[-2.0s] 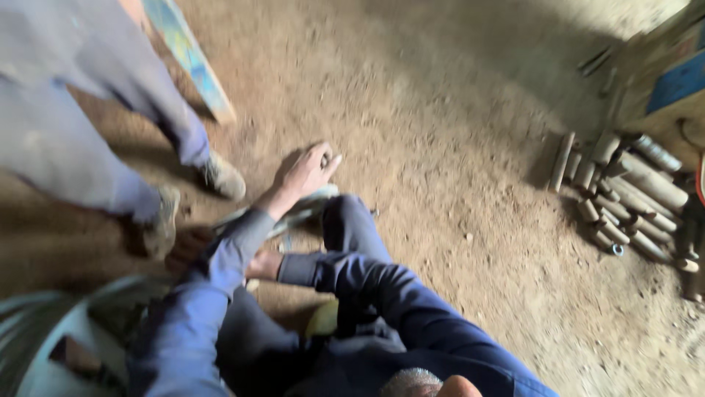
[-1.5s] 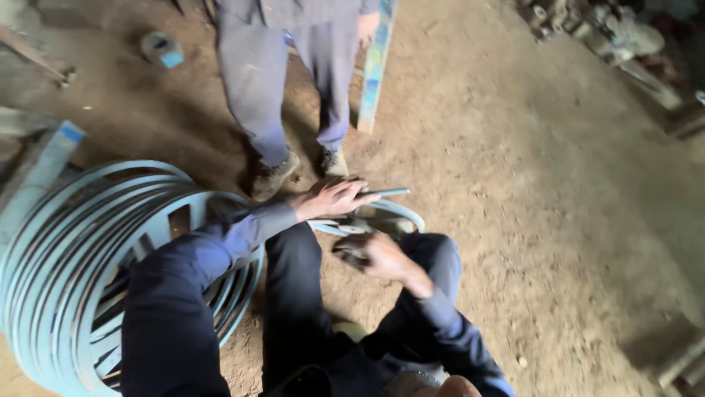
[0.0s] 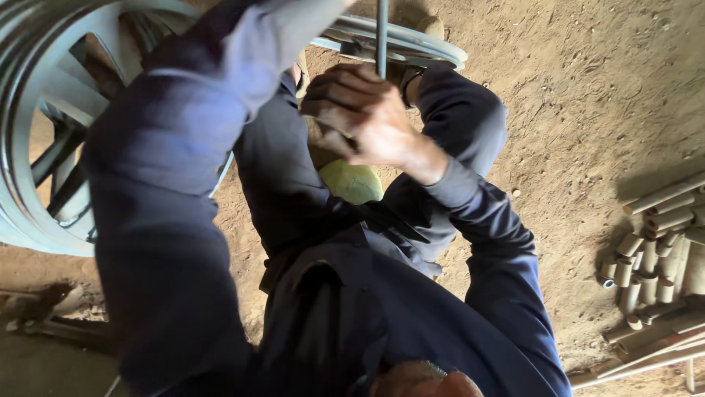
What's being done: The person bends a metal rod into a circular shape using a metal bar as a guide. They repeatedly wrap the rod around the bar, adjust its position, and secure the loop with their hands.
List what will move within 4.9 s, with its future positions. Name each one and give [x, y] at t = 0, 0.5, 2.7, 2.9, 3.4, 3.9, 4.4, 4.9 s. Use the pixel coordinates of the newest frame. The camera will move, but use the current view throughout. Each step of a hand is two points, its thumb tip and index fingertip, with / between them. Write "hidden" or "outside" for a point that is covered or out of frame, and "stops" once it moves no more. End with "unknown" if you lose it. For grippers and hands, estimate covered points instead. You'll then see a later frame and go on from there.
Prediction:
metal T-handle rod wrench: [382, 28] [355, 28] [364, 21] [375, 27] [360, 61] [372, 32] [363, 28] [364, 18]
right hand: [327, 117]/[315, 107] [286, 66]/[282, 50] [286, 86]/[290, 62] [253, 9]/outside [320, 137]/[318, 81] outside [402, 19]/outside [338, 115]/[334, 106]

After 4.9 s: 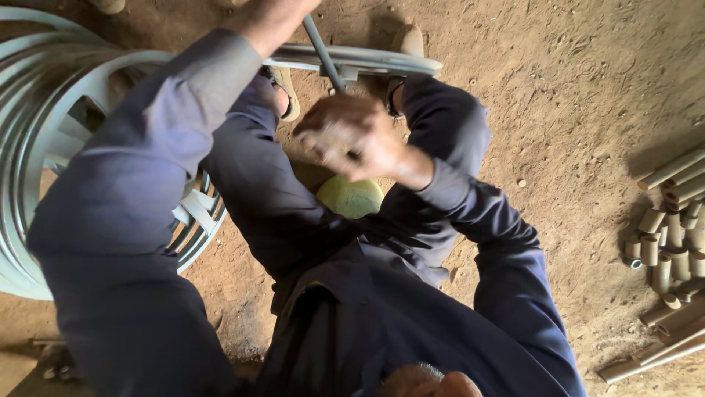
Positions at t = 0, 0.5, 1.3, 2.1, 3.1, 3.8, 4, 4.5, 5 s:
metal T-handle rod wrench: [321, 50] [341, 85] [310, 63] [314, 55] [350, 79] [325, 53] [321, 92] [307, 63] [306, 64]
right hand: [310, 142]/[306, 134] [263, 191]/[264, 184] [240, 130]/[210, 88] [337, 68]/[319, 36] [258, 133]/[250, 114] [236, 84]/[216, 34] [269, 140]/[263, 110] [324, 71]/[326, 10] [338, 108]/[330, 80]

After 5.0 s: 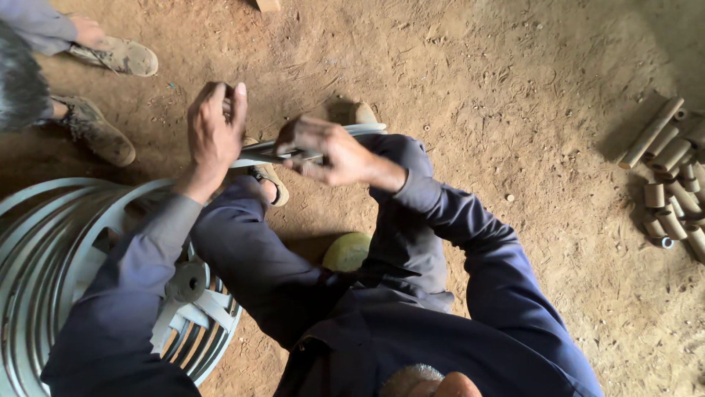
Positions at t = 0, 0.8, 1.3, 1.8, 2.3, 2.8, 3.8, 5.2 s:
metal T-handle rod wrench: [262, 148] [287, 140] [269, 161] [261, 143] [262, 140] [283, 144] [279, 186] [267, 143]
left hand: [241, 86]/[233, 102] [395, 143]/[389, 134] [343, 127]/[330, 122] [248, 108]/[237, 115] [252, 110]/[239, 125] [329, 64]/[313, 71] [315, 150]/[297, 126] [280, 55]/[269, 68]
right hand: [292, 170]/[281, 152] [230, 211]/[224, 196] [226, 195]/[219, 178] [276, 167]/[271, 134] [290, 179]/[270, 137] [250, 239]/[234, 225] [289, 227]/[255, 215] [292, 217]/[268, 204]

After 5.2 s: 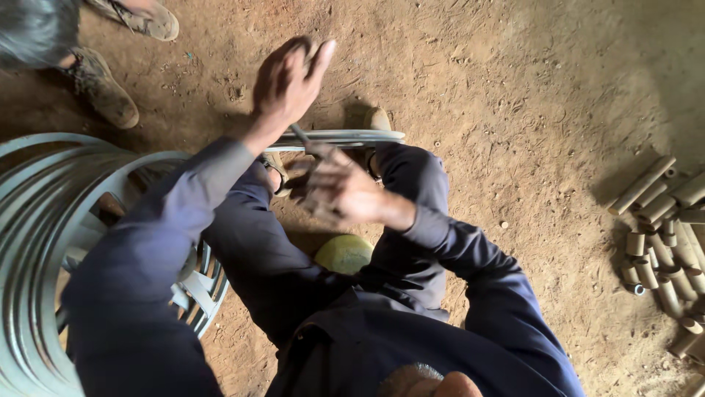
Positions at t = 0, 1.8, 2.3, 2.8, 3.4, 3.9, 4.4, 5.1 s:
metal T-handle rod wrench: [300, 135] hidden hidden hidden [318, 135] [333, 137] [321, 132] [344, 146]

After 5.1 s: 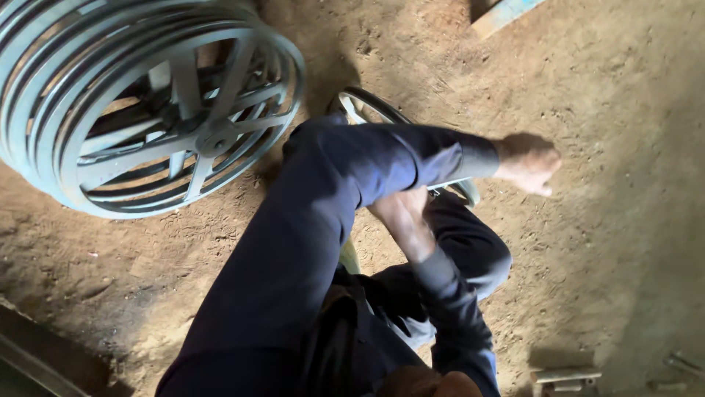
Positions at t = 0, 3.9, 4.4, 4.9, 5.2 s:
metal T-handle rod wrench: [452, 182] [434, 176] [434, 164] [440, 172] [436, 157]
left hand: [547, 195]/[536, 171] [469, 130]/[455, 108] unknown
right hand: [359, 156]/[363, 146] [388, 228]/[388, 208] [434, 200]/[444, 174] [365, 208]/[368, 182] [356, 105]/[373, 96]

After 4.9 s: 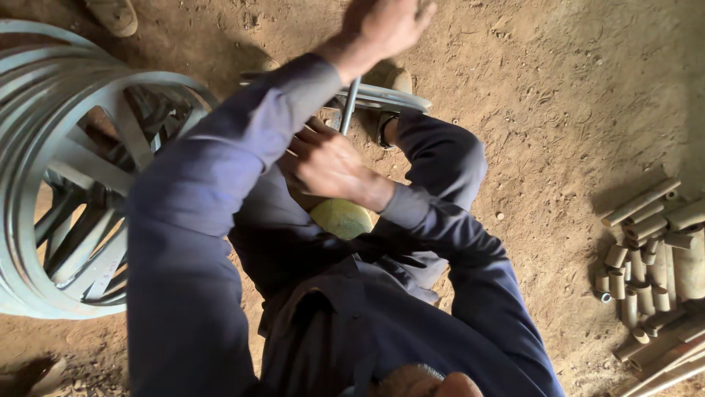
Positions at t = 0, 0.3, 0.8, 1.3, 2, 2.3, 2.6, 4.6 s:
metal T-handle rod wrench: [351, 97] [341, 85] [354, 98] [340, 100] [321, 87] [352, 86] [327, 87] hidden
left hand: [430, 6]/[413, 3] [460, 99]/[443, 96] [465, 133]/[462, 108] [339, 31]/[316, 39] [347, 9]/[324, 8] outside [446, 86]/[440, 88] unknown
right hand: [299, 177]/[284, 153] [224, 88]/[238, 68] [245, 99]/[232, 74] [382, 151]/[382, 144] [340, 137]/[340, 99] [292, 170]/[293, 155] [249, 108]/[249, 88] [270, 143]/[274, 130]

